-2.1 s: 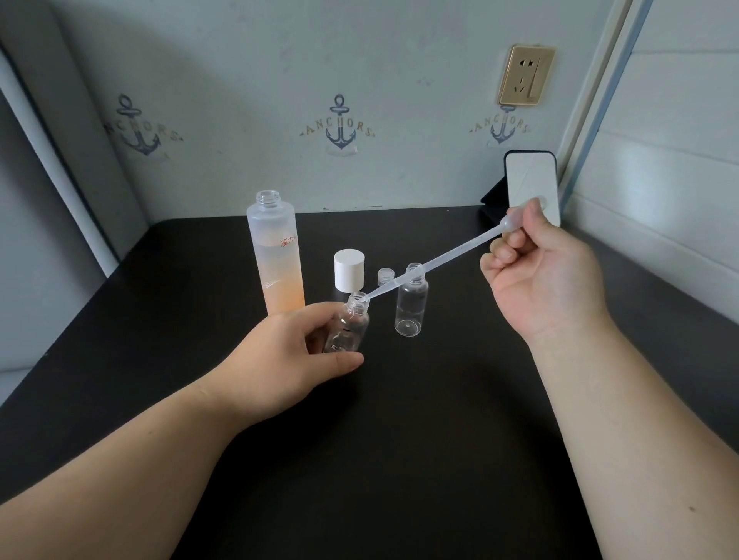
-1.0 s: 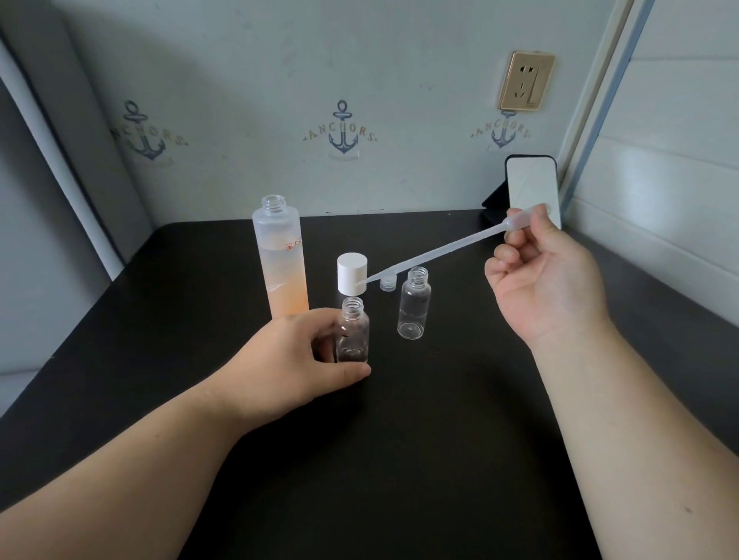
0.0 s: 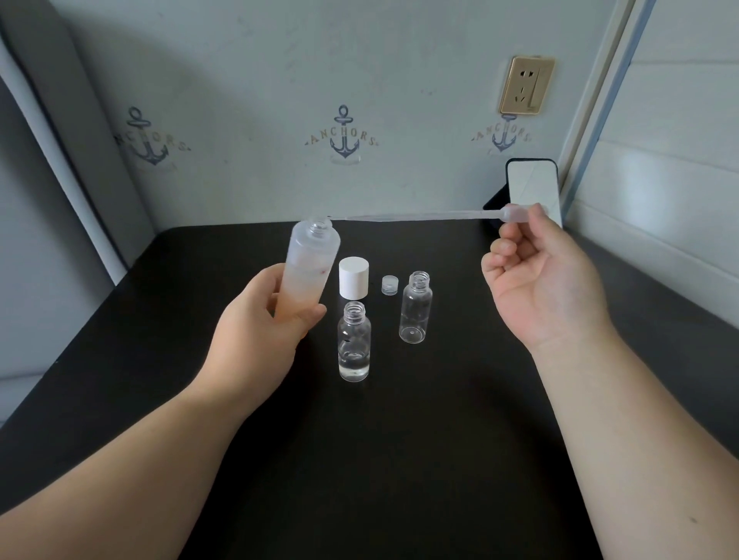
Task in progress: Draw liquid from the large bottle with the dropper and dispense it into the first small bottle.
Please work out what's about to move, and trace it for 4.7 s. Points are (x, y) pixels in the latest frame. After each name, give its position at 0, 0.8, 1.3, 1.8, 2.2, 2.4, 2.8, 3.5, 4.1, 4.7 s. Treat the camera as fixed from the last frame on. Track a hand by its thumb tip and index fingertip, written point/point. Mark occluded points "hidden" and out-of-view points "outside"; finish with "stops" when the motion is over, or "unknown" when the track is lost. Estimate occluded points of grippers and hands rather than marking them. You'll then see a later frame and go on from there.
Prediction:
translucent plastic dropper: (436, 216) (447, 226) (446, 235) (408, 257) (377, 275) (382, 272) (402, 259) (452, 226) (450, 255) (450, 257)
large frosted orange bottle: (305, 277) (307, 282) (313, 286) (323, 293) (327, 294) (326, 294) (325, 293) (292, 275) (282, 271) (282, 271)
left hand: (318, 304)/(306, 274) (310, 308)/(308, 274) (312, 311)/(306, 265) (316, 319)/(314, 275) (317, 319)/(316, 276) (318, 319)/(316, 276) (316, 318)/(312, 273) (310, 297)/(302, 279) (313, 291)/(280, 267) (322, 344)/(338, 312)
right hand: (521, 209)/(505, 215) (527, 211)/(516, 219) (522, 215)/(516, 219) (474, 226)/(467, 234) (444, 241)/(427, 243) (448, 240)/(433, 241) (475, 226)/(453, 230) (538, 208)/(523, 217) (521, 216)/(509, 225) (519, 215)/(507, 224)

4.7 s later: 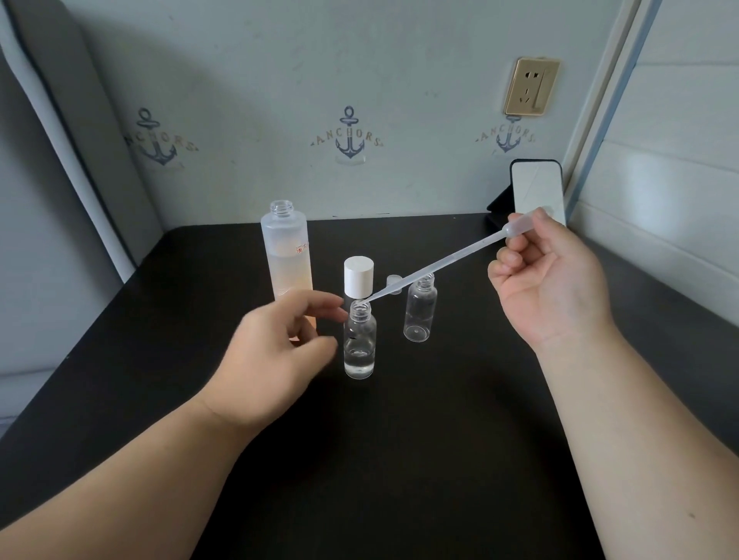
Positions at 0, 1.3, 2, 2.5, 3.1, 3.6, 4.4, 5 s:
translucent plastic dropper: (455, 256) (463, 262) (459, 259) (452, 241) (443, 240) (448, 219) (431, 252) (384, 276)
large frosted orange bottle: (290, 270) (290, 270) (290, 270) (290, 270) (290, 270) (316, 277) (330, 292) (333, 294)
left hand: (328, 341)/(344, 309) (371, 358)/(373, 326) (375, 362)/(363, 336) (314, 330)/(339, 305) (313, 291)/(285, 261) (326, 304)/(316, 264) (321, 317)/(322, 275) (324, 322)/(325, 276)
right hand: (524, 215)/(511, 224) (527, 210)/(521, 228) (528, 210)/(512, 226) (526, 214)/(512, 224) (512, 220)/(502, 222) (526, 212)/(509, 215) (494, 222)/(492, 231) (447, 246)/(434, 248)

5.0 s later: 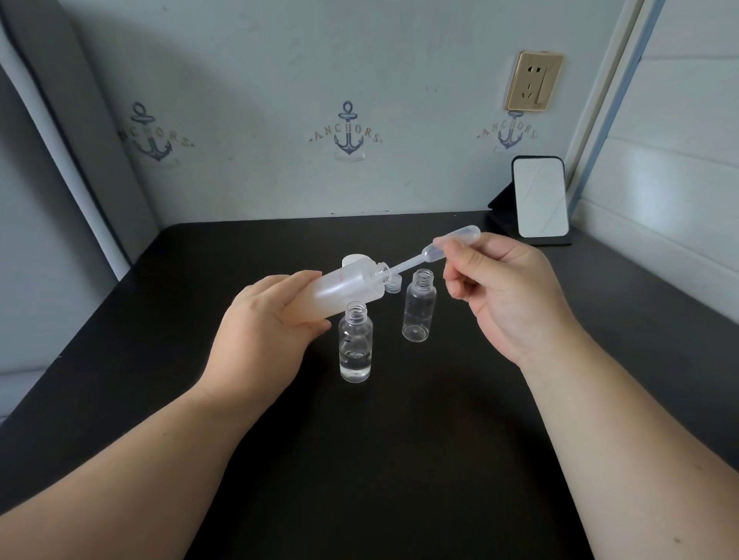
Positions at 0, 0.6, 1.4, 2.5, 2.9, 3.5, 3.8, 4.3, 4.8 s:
translucent plastic dropper: (382, 275) (410, 254) (455, 235) (452, 258) (451, 257) (455, 255) (457, 259) (456, 262) (451, 257)
large frosted orange bottle: (330, 293) (326, 290) (293, 268) stops
left hand: (321, 322)/(321, 275) (318, 316)/(311, 269) (315, 293)/(287, 265) (276, 301)/(283, 277) (367, 358)/(360, 330) (368, 360)/(365, 334) (368, 360)/(362, 335) (367, 356)/(362, 334) (371, 360)/(366, 327)
right hand: (447, 244)/(433, 246) (475, 226)/(462, 229) (533, 213)/(525, 220) (518, 216)/(504, 222) (519, 215)/(505, 223) (524, 207)/(509, 217) (524, 210)/(514, 221) (524, 210)/(517, 230) (517, 211)/(504, 229)

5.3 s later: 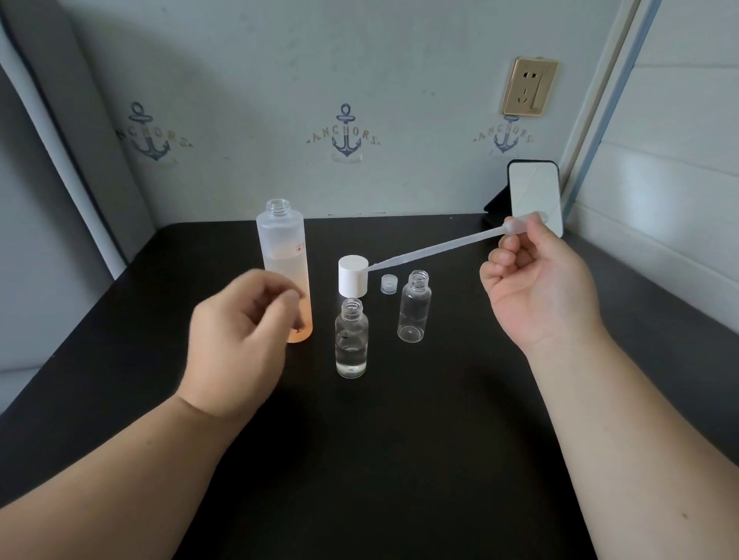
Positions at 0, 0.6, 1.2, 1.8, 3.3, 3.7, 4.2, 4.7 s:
translucent plastic dropper: (450, 245) (433, 224) (440, 220) (438, 239) (431, 243) (450, 230) (446, 257) (447, 257)
large frosted orange bottle: (285, 270) (291, 271) (307, 275) (316, 286) (319, 287) (296, 270) (274, 268) (272, 267)
left hand: (290, 299)/(304, 295) (309, 293)/(293, 265) (316, 300)/(308, 256) (312, 312)/(311, 267) (314, 311)/(308, 266) (307, 294)/(300, 269) (298, 286)/(268, 264) (273, 286)/(245, 253)
right hand: (520, 217)/(507, 225) (510, 216)/(495, 222) (519, 214)/(500, 219) (500, 222)/(494, 228) (500, 214)/(484, 223) (526, 215)/(513, 221) (513, 217)/(507, 229) (514, 216)/(498, 225)

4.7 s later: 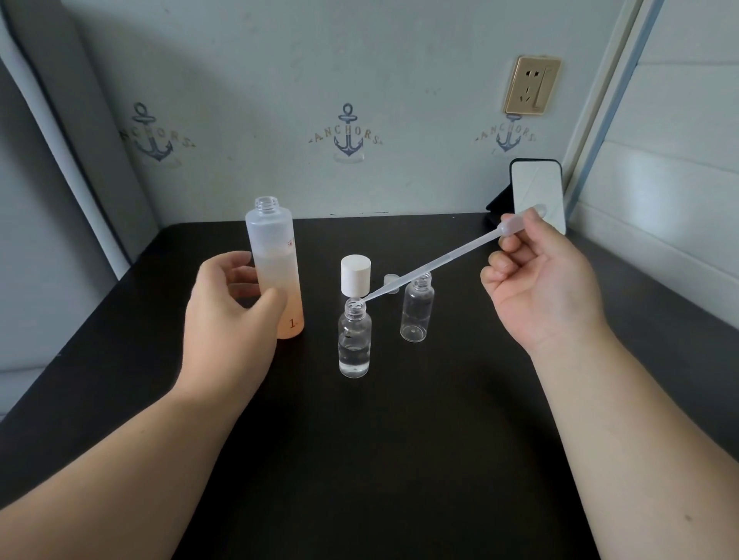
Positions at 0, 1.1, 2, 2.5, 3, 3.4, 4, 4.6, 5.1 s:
translucent plastic dropper: (449, 256) (452, 259) (452, 265) (448, 261) (446, 244) (441, 245) (442, 219) (447, 225) (424, 248)
large frosted orange bottle: (276, 267) (276, 267) (276, 267) (276, 267) (276, 267) (276, 266) (295, 269) (307, 278) (322, 288)
left hand: (276, 286)/(248, 253) (365, 360)/(365, 316) (363, 359)/(365, 322) (370, 364)/(363, 327) (322, 326)/(342, 307) (293, 280)/(255, 251) (310, 294)/(297, 264) (312, 303)/(305, 266) (314, 315)/(315, 275)
right hand: (516, 214)/(501, 224) (517, 213)/(505, 226) (515, 212)/(516, 229) (516, 214)/(504, 229) (517, 217)/(506, 228) (513, 220)/(503, 230) (519, 212)/(504, 220) (520, 213)/(504, 219) (487, 223)/(482, 230)

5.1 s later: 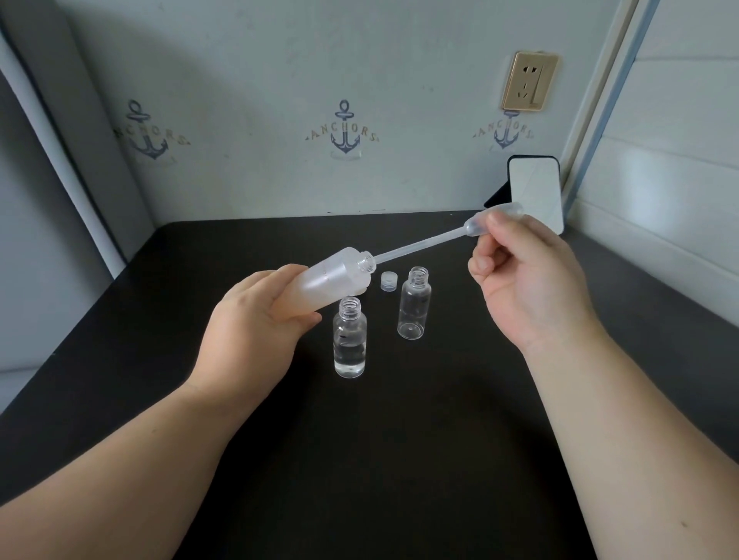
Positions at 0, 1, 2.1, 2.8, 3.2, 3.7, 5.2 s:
translucent plastic dropper: (420, 245) (410, 247) (450, 250) stops
large frosted orange bottle: (319, 286) (320, 288) (270, 265) stops
left hand: (311, 313)/(311, 273) (312, 312)/(309, 271) (296, 283)/(267, 259) (317, 317)/(326, 300) (362, 359)/(353, 337) (360, 357)/(355, 338) (362, 361)/(354, 343)
right hand: (484, 219)/(479, 226) (478, 218)/(458, 225) (517, 209)/(503, 220) (515, 208)/(501, 220) (516, 204)/(500, 220) (516, 205)/(507, 221) (512, 211)/(499, 225)

